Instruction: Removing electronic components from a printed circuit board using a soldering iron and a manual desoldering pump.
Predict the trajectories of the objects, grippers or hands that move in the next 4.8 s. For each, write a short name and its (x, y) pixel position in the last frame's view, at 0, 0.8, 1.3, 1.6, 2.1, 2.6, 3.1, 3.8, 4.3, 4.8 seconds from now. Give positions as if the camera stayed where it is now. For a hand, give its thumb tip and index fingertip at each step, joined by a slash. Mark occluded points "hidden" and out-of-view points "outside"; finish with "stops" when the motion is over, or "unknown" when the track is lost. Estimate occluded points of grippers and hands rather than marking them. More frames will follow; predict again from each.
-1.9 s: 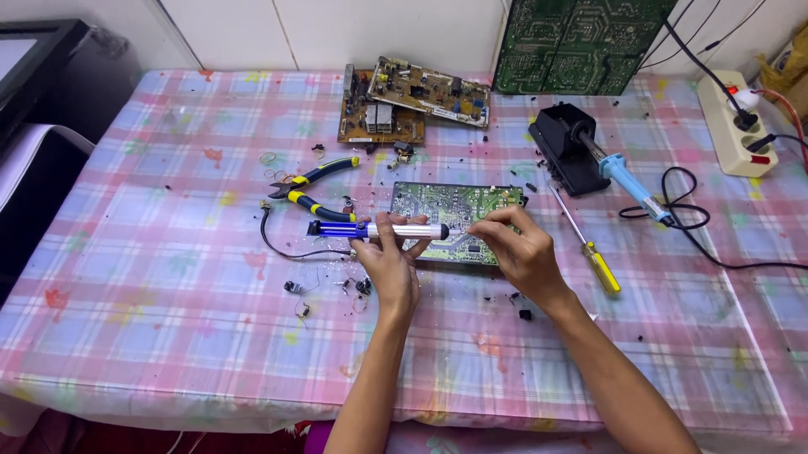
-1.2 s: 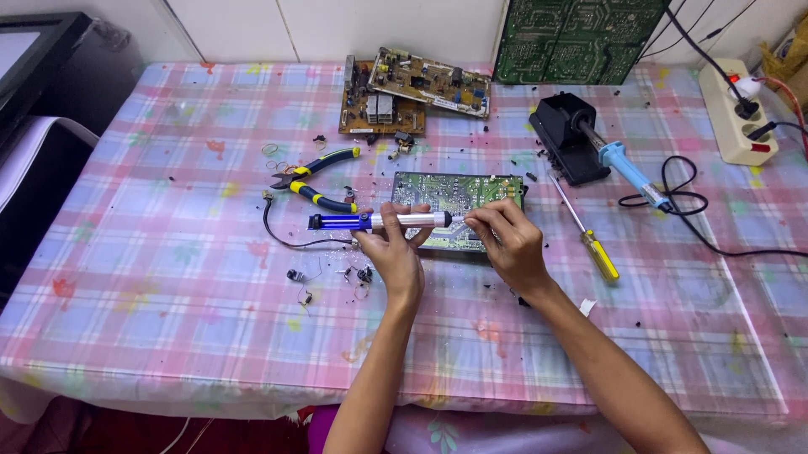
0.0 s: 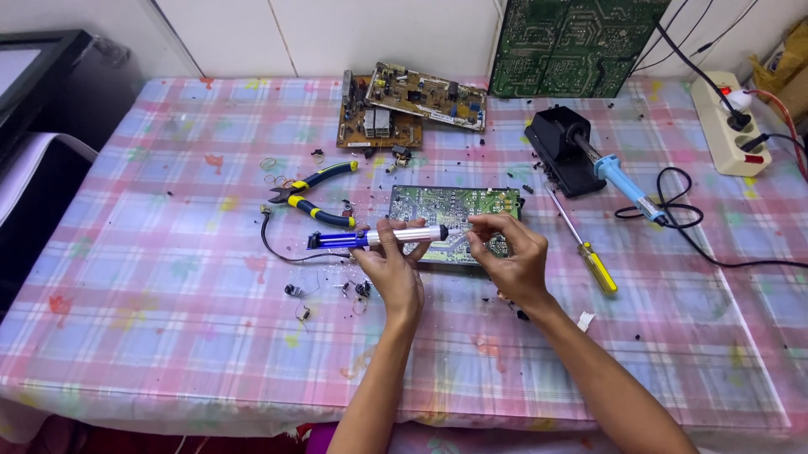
blue and silver desoldering pump: (379, 237) (387, 233) (386, 231) (377, 230) (384, 230) (388, 234) (365, 231) (447, 223) (398, 216) (367, 215)
small copper wire coil: (502, 295) (506, 296) (505, 293) (507, 293) (506, 294) (505, 297) (508, 293) (647, 270) stops
left hand: (379, 224)/(369, 228) (398, 219)/(379, 221) (401, 218)/(378, 217) (395, 218)/(374, 216) (403, 218)/(381, 214) (407, 222)/(387, 220) (386, 217)/(366, 216) (461, 243)/(458, 241) (401, 237)/(404, 216) (378, 214)/(371, 198)
right hand: (468, 231)/(468, 221) (471, 234)/(477, 227) (464, 235)/(471, 228) (470, 234)/(477, 232) (467, 234)/(474, 230) (464, 236)/(473, 228) (506, 215)/(517, 210) (498, 169)/(425, 181) (394, 186)/(367, 170) (539, 196)/(544, 188)

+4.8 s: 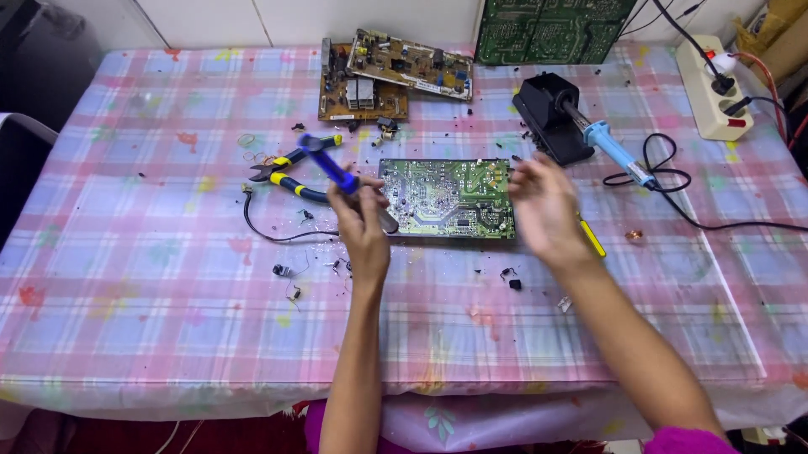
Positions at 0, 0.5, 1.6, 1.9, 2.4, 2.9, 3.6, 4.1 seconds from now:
blue and silver desoldering pump: (353, 188) (367, 194) (401, 200) (399, 199) (397, 200) (405, 195) (418, 197) (386, 198)
light blue soldering iron: (601, 137) (608, 134) (543, 173) stops
left hand: (365, 187)/(357, 170) (383, 184)/(365, 179) (410, 196)/(398, 187) (406, 194)/(396, 187) (405, 195)/(395, 188) (424, 201)/(411, 193) (439, 203)/(421, 193) (410, 197)/(396, 183)
right hand: (529, 164)/(534, 155) (611, 135)/(624, 132) (565, 158)/(562, 164) stops

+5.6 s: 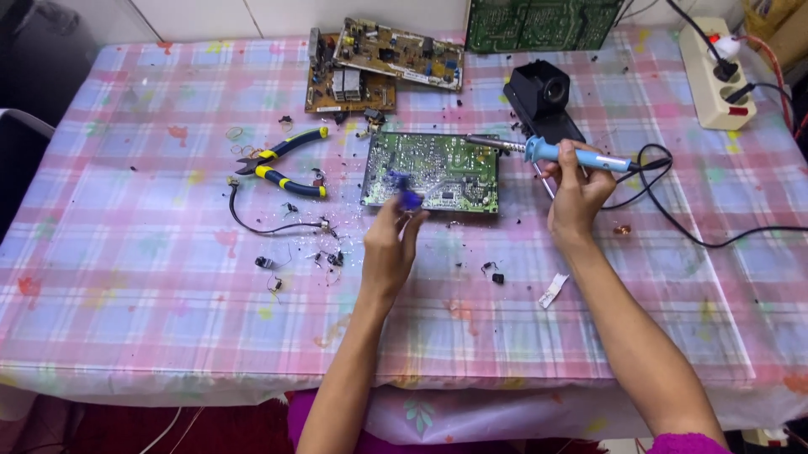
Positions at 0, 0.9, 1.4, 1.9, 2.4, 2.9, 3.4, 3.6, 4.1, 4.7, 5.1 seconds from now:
blue and silver desoldering pump: (409, 199) (381, 196) (374, 194) (398, 190) (354, 204) (364, 214) (348, 201) (341, 204) (343, 206) (358, 209) (345, 203)
light blue soldering iron: (543, 150) (542, 151) (545, 150) (545, 150) (545, 149) (544, 149) (547, 149) (546, 149) (545, 149) (547, 148) (597, 127)
left hand: (429, 213)/(414, 192) (412, 210)/(390, 185) (398, 203)/(385, 190) (414, 208)/(400, 190) (365, 205)/(361, 185) (336, 209)/(381, 226) (296, 191)/(333, 182) (291, 192)/(325, 176) (294, 200)/(320, 176) (315, 191)/(340, 187) (307, 193)/(344, 190)
right hand: (566, 141)/(566, 144) (563, 141)/(563, 142) (568, 141)/(568, 142) (569, 140)/(568, 142) (570, 139)/(570, 141) (569, 139)/(569, 142) (570, 139)/(570, 142) (569, 137)/(569, 140) (569, 138)/(569, 141) (571, 137)/(571, 139) (623, 126)/(624, 129)

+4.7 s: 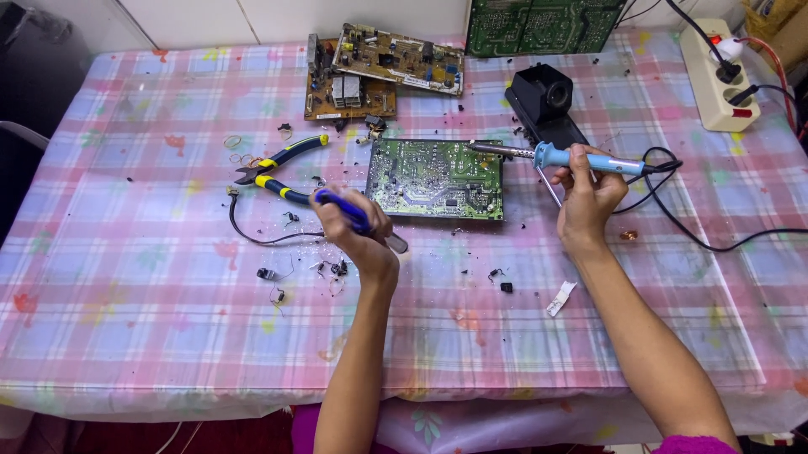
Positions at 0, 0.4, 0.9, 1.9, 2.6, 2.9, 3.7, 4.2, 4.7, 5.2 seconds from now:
blue and silver desoldering pump: (362, 223) (349, 217) (343, 230) (426, 185) (544, 127) (510, 129) (467, 170) (519, 152) (418, 209) (513, 174)
light blue soldering iron: (552, 156) (602, 135) (610, 123) (604, 133) stops
left hand: (318, 206)/(343, 200) (310, 208)/(347, 204) (304, 220)/(322, 215) (434, 202)/(432, 189) (372, 189)/(362, 180) (371, 189)/(359, 181) (361, 189)/(347, 190) (367, 190)/(352, 191) stops
right hand: (576, 145)/(576, 148) (629, 134)/(630, 138) (625, 122)/(631, 122) (414, 196)/(408, 178) (587, 75)/(581, 54) (546, 71)/(521, 80) (455, 155)/(457, 129) (531, 138)/(510, 134) (410, 221)/(418, 191) (530, 157)/(513, 139)

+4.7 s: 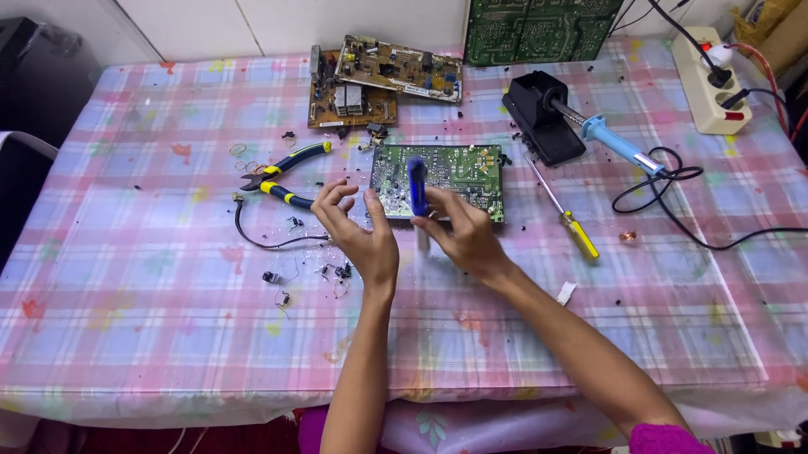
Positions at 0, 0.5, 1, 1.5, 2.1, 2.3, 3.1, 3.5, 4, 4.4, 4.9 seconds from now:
blue and silver desoldering pump: (419, 209) (511, 175) (527, 160) (542, 175) (538, 182) (538, 180) (485, 172) (532, 179) (545, 180) (532, 181) (538, 184)
right hand: (412, 221)/(419, 192) (527, 158)/(510, 141) (561, 123)/(520, 118) (587, 133)/(552, 165) (536, 154)/(533, 157) (545, 146)/(535, 150) (473, 175)/(484, 145) (588, 139)/(549, 177) (560, 153)/(557, 128) (545, 152)/(529, 140) (553, 158)/(542, 150)

